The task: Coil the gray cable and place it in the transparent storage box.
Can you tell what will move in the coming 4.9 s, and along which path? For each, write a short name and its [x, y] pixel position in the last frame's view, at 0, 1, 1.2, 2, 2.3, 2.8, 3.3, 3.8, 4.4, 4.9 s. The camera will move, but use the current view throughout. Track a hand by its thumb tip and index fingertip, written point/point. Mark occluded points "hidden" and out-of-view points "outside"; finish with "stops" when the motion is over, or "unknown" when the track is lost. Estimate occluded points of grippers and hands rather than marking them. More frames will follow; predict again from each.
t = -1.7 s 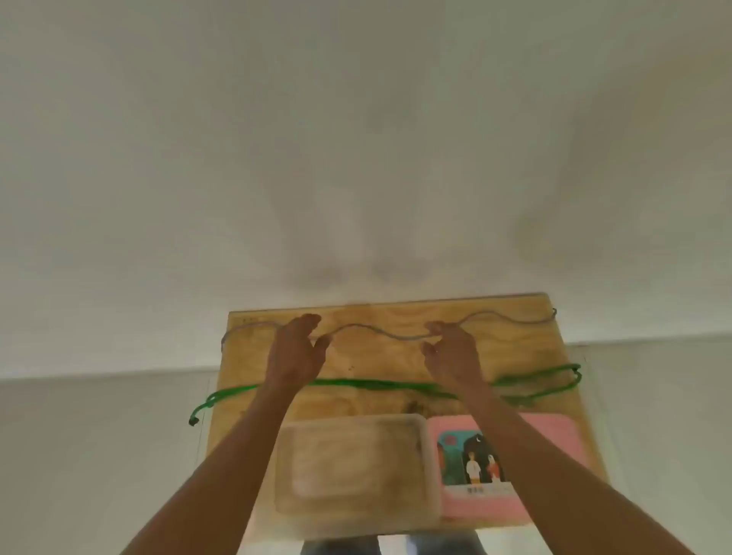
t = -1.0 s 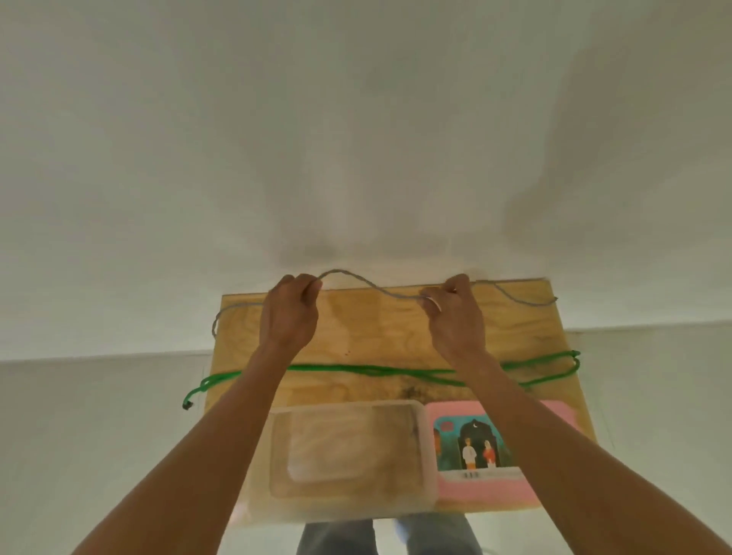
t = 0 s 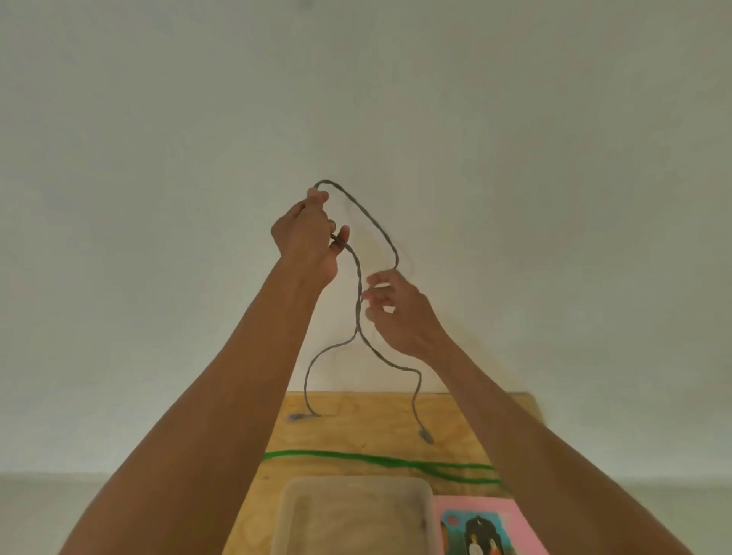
gray network cable: [364, 212] [485, 312] [349, 305] [352, 288] [411, 329] [407, 342] [383, 353] [392, 351] [442, 319] [371, 253]
left hand: [322, 193]/[333, 200] [356, 302]/[357, 325] [318, 265]/[329, 277] [346, 280]/[366, 307] [337, 268]/[352, 286] [347, 242]/[366, 256] [369, 225]/[397, 259] [367, 201]/[390, 211] [375, 233]/[395, 294] [369, 191]/[391, 215]
right hand: [370, 307]/[369, 282] [397, 267]/[397, 275] [355, 315]/[359, 308] [337, 308]/[341, 320] [359, 273]/[357, 244] [364, 240]/[357, 233] [363, 257]/[349, 256] [359, 279]/[345, 283] [379, 250]/[387, 234] [372, 266]/[357, 272]

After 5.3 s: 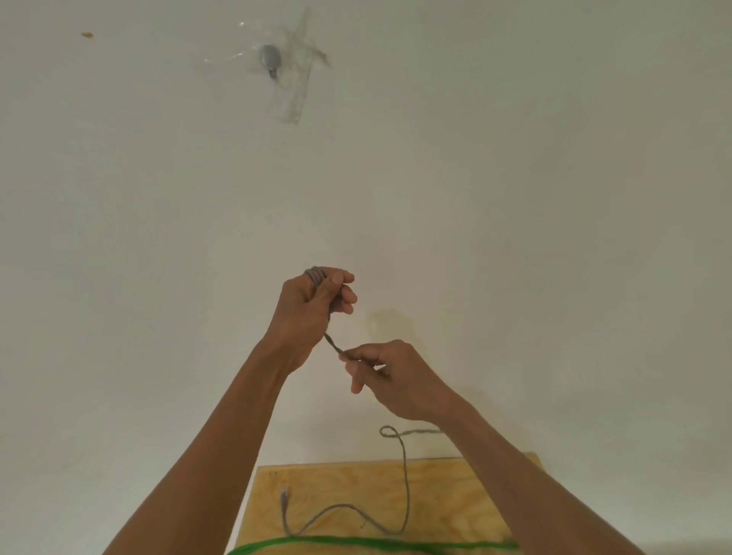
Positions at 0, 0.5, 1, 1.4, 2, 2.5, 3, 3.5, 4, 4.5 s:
gray network cable: [332, 340] [366, 333] [343, 314] [351, 342] [357, 319] [339, 309] [356, 319] [338, 313] [350, 332] [334, 317]
left hand: [336, 276]/[350, 285] [367, 292]/[395, 328] [350, 275]/[363, 291] [358, 299]/[374, 339] [359, 285]/[382, 287] [354, 309]/[369, 337] [371, 289]/[392, 301] [358, 310]/[364, 345] [357, 293]/[397, 325] [341, 278]/[359, 293]
right hand: [351, 360]/[340, 358] [363, 296]/[363, 295] [350, 354]/[343, 362] [360, 310]/[358, 307] [361, 345]/[351, 362] [370, 335]/[355, 337] [358, 345]/[351, 364] [363, 338]/[354, 347] [360, 315]/[359, 325] [350, 357]/[340, 350]

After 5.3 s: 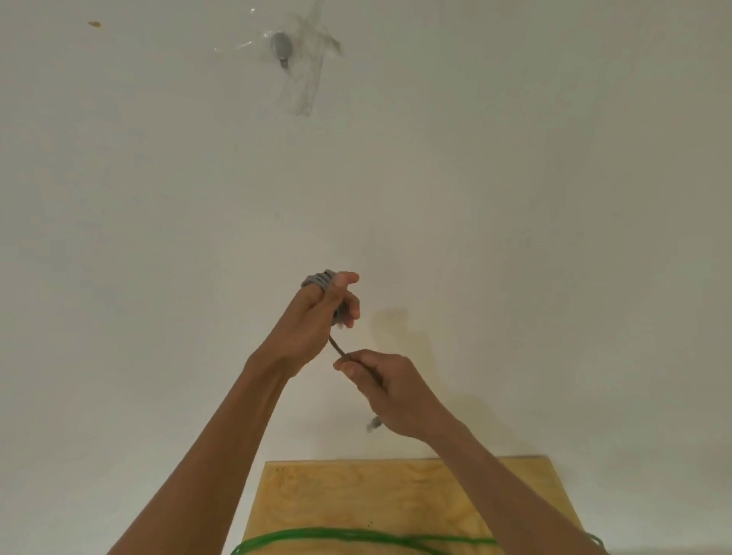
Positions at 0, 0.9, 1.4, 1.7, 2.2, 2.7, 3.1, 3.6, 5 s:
gray network cable: [327, 288] [351, 312] [350, 315] [355, 318] [347, 321] [335, 324] [332, 338] [344, 337] [323, 345]
left hand: [342, 270]/[357, 298] [331, 269]/[346, 330] [325, 267]/[321, 323] [328, 268]/[324, 319] [317, 270]/[324, 318] [308, 271]/[313, 322] [311, 279]/[316, 330] [315, 277]/[315, 336] [312, 302]/[320, 335]
right hand: [348, 362]/[339, 369] [366, 286]/[361, 301] [357, 286]/[349, 298] [362, 294]/[353, 293] [345, 311]/[331, 296] [334, 342]/[322, 294] [330, 308]/[331, 307] [354, 311]/[342, 334] [338, 334]/[334, 326]

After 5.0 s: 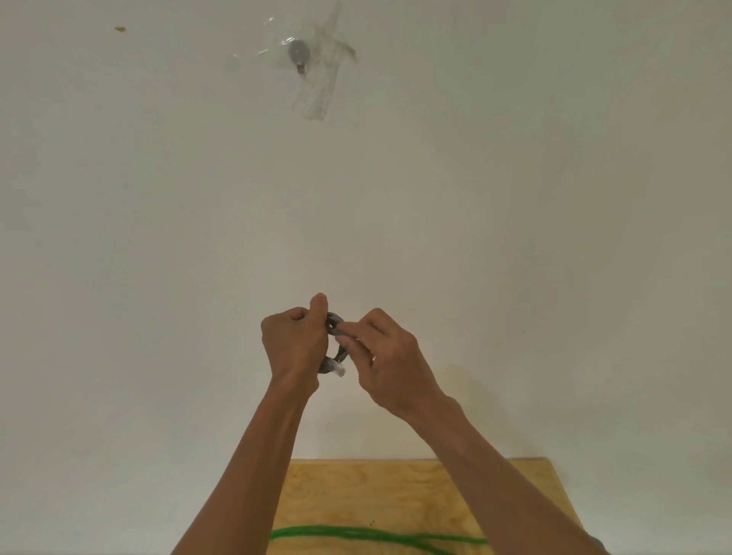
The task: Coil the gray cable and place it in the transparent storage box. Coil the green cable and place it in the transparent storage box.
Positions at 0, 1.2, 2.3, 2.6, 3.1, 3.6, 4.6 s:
gray network cable: [335, 341] [381, 436] outside outside stops
left hand: [323, 299]/[330, 332] [380, 399]/[386, 424] outside outside outside outside/[272, 538] [362, 528]/[359, 524]
right hand: [348, 331]/[344, 323] [391, 434]/[392, 422] outside outside outside outside/[346, 550] [430, 540]/[424, 527]

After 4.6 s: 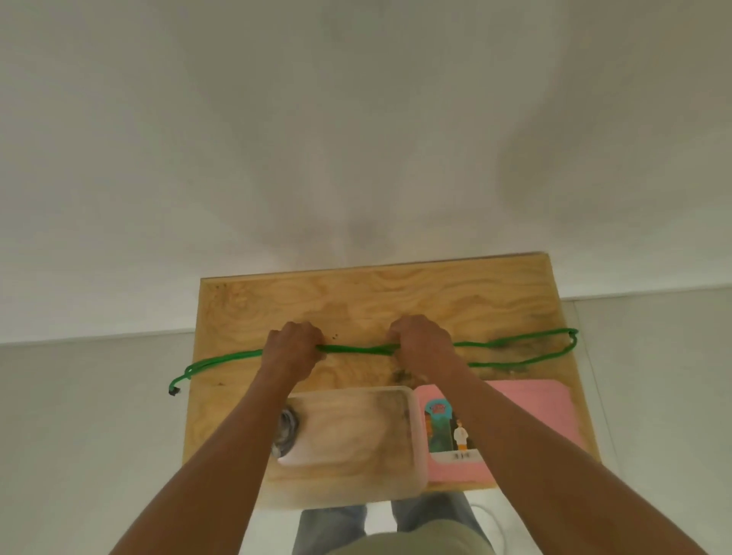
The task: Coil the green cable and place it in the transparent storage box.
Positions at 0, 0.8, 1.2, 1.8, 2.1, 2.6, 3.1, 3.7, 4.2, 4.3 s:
green network cable: [364, 349] [298, 232] [156, 143] hidden hidden [365, 180] [391, 356] [323, 51] hidden hidden
left hand: [322, 348]/[319, 340] [239, 256]/[236, 285] outside/[88, 151] [129, 285]/[256, 320] [256, 315]/[291, 372] [253, 181]/[328, 304] unknown
right hand: [399, 352]/[394, 338] [341, 232]/[336, 225] [178, 342]/[204, 214] [178, 122]/[168, 106] unknown

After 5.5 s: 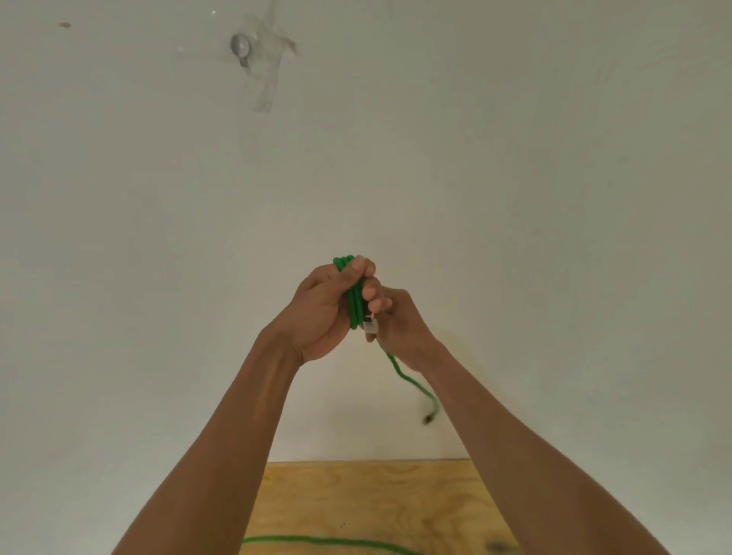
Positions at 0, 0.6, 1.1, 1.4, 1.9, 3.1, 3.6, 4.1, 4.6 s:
green network cable: [355, 300] [327, 283] [335, 345] [345, 323] [311, 289] [326, 322] [320, 321] [325, 321] [333, 331]
left hand: [365, 261]/[375, 281] [334, 254]/[350, 264] [340, 296]/[359, 338] [346, 273]/[365, 301] [335, 285]/[330, 326] [297, 282]/[314, 324] [306, 277]/[323, 306] [312, 284]/[325, 312] [320, 295]/[335, 314]
right hand: [363, 310]/[353, 312] [338, 328]/[330, 325] [344, 309]/[347, 295] [354, 311]/[344, 313] [334, 330]/[320, 326] [335, 307]/[325, 303] [312, 319]/[320, 314] [308, 316]/[319, 310] [324, 323]/[333, 307]

